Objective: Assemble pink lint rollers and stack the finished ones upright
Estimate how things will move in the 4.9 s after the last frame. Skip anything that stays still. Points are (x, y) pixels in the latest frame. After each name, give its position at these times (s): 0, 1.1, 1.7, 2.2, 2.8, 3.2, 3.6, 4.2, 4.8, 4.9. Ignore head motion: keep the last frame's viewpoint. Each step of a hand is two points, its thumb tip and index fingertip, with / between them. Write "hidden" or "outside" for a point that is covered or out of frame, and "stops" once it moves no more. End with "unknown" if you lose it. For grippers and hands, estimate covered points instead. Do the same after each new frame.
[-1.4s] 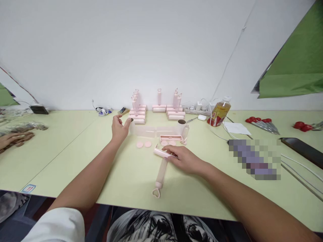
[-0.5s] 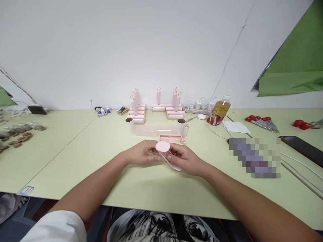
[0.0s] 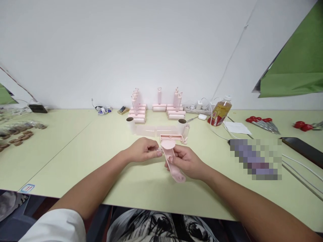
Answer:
pink roller frame: (172, 162) (145, 136) stops
clear roller handle: hidden hidden (157, 148) (166, 149) (181, 145) (169, 150) (163, 158) (130, 133) (133, 130) (133, 129)
left hand: (162, 155)/(155, 154) (137, 137)/(132, 138) (150, 150)/(149, 147) (161, 153)/(154, 155) (159, 142)/(150, 145) (156, 142)/(155, 143) (163, 150)/(161, 151) (133, 128)/(125, 131) (134, 126)/(127, 129) (133, 126)/(127, 128)
right hand: (168, 157)/(166, 157) (166, 150)/(163, 151) (164, 151)/(165, 156) (171, 146)/(172, 147) (179, 147)/(174, 140) (165, 153)/(168, 155) (161, 164)/(160, 160) (163, 160)/(160, 156) stops

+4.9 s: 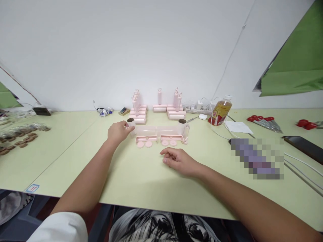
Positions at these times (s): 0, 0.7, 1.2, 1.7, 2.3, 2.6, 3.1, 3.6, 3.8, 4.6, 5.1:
white lint roll: (182, 127) (182, 127) (182, 127) (182, 127) (182, 127) (182, 127) (201, 122) (164, 152) (154, 141) (153, 139) (159, 146)
left hand: (134, 127)/(128, 129) (121, 118)/(120, 124) (132, 137)/(127, 133) (121, 119)/(118, 120) (118, 118)/(112, 113) (117, 118)/(113, 114) (117, 117)/(116, 114) (170, 161)/(171, 141) (162, 151)/(160, 140) (159, 146)/(156, 139) (163, 155)/(162, 147)
right hand: (163, 160)/(161, 157) (163, 160)/(160, 157) (163, 160)/(161, 157) (164, 162)/(161, 159) (185, 127)/(188, 118) (195, 120)/(184, 121) (210, 117)/(211, 120) (173, 139)/(171, 139) (172, 146)/(170, 141) (174, 154)/(169, 147) (177, 147)/(179, 147)

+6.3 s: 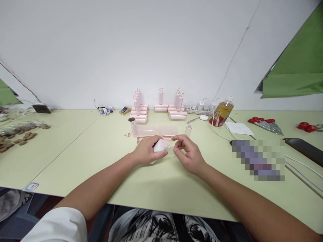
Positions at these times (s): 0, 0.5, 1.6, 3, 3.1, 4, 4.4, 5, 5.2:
white lint roll: (159, 146) (153, 148) (157, 142) (162, 140) (161, 138) (153, 132) (154, 133) stops
pink round end cap: (163, 145) (155, 160) hidden (149, 138) (149, 137) hidden hidden hidden hidden
pink round end cap: (166, 143) (166, 143) (170, 147) (175, 141) (173, 138) (165, 132) (166, 133) stops
pink roller frame: (169, 138) (169, 138) (169, 138) (169, 138) (169, 138) (169, 138) (169, 138) (174, 138) (173, 145)
left hand: (166, 153)/(163, 143) (155, 136)/(145, 136) (151, 130)/(142, 138) (154, 132)/(147, 137) (153, 130)/(146, 136) (146, 124)/(142, 130) stops
right hand: (175, 148)/(172, 140) (169, 154)/(165, 147) (172, 148)/(179, 152) (173, 146)/(177, 143) (174, 145)/(178, 140) (188, 144)/(188, 142) (187, 146)/(186, 146) (182, 141)/(185, 145) (184, 139)/(186, 146)

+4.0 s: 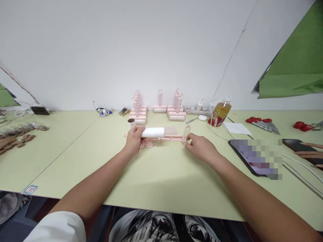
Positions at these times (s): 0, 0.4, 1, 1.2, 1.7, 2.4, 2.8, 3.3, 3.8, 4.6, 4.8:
white lint roll: (152, 132) (153, 134) (154, 135) (154, 135) (156, 143) (160, 158) (159, 165) (161, 168) (163, 158) stops
pink round end cap: (164, 132) (165, 134) (166, 135) (166, 136) (166, 150) (165, 171) (162, 180) (163, 184) (161, 172) hidden hidden
pink roller frame: (172, 138) (172, 138) (173, 139) (173, 145) (170, 153) (174, 165) (174, 170) (173, 173) (171, 164) (166, 162) (168, 159)
left hand: (146, 125)/(141, 131) (146, 126)/(140, 131) (147, 127)/(141, 132) (147, 127)/(141, 132) (152, 131)/(147, 136) (160, 140)/(155, 145) (162, 146)/(156, 148) (166, 149)/(160, 150) (170, 150)/(167, 143) (161, 166)/(175, 147) (170, 165)/(175, 152)
right hand: (187, 144)/(187, 143) (186, 146)/(185, 147) (181, 141)/(184, 146) (184, 139)/(185, 146) (177, 140)/(179, 144) (171, 144)/(172, 147) (169, 148)/(169, 149) (167, 149)/(169, 152) (173, 143)/(173, 146) (170, 147)/(170, 148) (169, 153)/(169, 151)

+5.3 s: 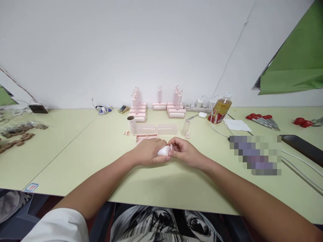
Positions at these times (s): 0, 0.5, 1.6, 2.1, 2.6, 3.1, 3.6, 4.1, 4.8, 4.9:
white lint roll: (163, 152) (162, 151) (162, 151) (161, 146) (165, 150) (155, 141) (149, 142) (147, 142) (149, 145) (149, 145)
pink roller frame: (171, 149) (172, 148) (170, 150) (168, 146) (163, 146) (159, 147) (155, 142) (153, 142) (155, 147) (155, 147)
clear roller handle: (185, 127) (185, 127) (185, 127) (185, 127) (185, 127) (185, 127) (181, 129) (168, 148) (171, 152) (171, 152)
left hand: (171, 159)/(164, 152) (170, 159)/(164, 151) (171, 159)/(164, 152) (169, 153)/(161, 146) (169, 158)/(166, 149) (163, 139)/(158, 141) (151, 125)/(156, 133) (148, 125)/(155, 134) (161, 138)/(157, 137) (161, 139)/(158, 137)
right hand: (167, 152)/(169, 149) (166, 153)/(171, 150) (168, 152)/(169, 149) (168, 152)/(167, 136) (163, 154)/(160, 147) (183, 133)/(182, 126) (180, 137)/(173, 133) (174, 152)/(165, 145) (175, 154)/(164, 150) (175, 154)/(164, 151)

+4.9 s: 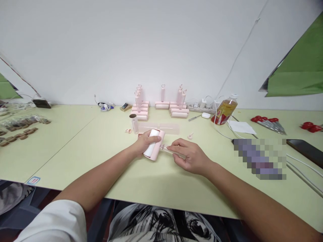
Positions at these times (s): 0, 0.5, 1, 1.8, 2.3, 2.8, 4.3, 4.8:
white lint roll: (151, 144) (153, 146) (148, 137) (148, 137) (149, 138) (151, 140) (167, 120) (184, 105)
pink roller frame: (157, 146) (159, 148) (154, 139) (154, 138) (156, 139) (157, 141) (173, 122) (188, 108)
clear roller handle: (173, 151) (173, 154) (171, 139) (170, 137) (171, 141) (172, 143) (190, 128) (197, 121)
pink heart-shaped handle cap: (190, 136) (190, 136) (189, 137) (186, 138) (186, 142) (191, 147) (208, 133) (207, 133)
left hand: (163, 138)/(159, 136) (166, 140)/(162, 138) (160, 132)/(156, 129) (159, 130)/(154, 127) (161, 132)/(157, 130) (163, 134)/(159, 132) (161, 130)/(161, 136) (171, 132)/(173, 123)
right hand: (176, 154)/(166, 150) (176, 155)/(166, 153) (188, 131)/(187, 127) (182, 136)/(184, 137) (181, 141)/(175, 138) (188, 136)/(182, 142) (209, 125)/(202, 126) (205, 132)/(206, 125)

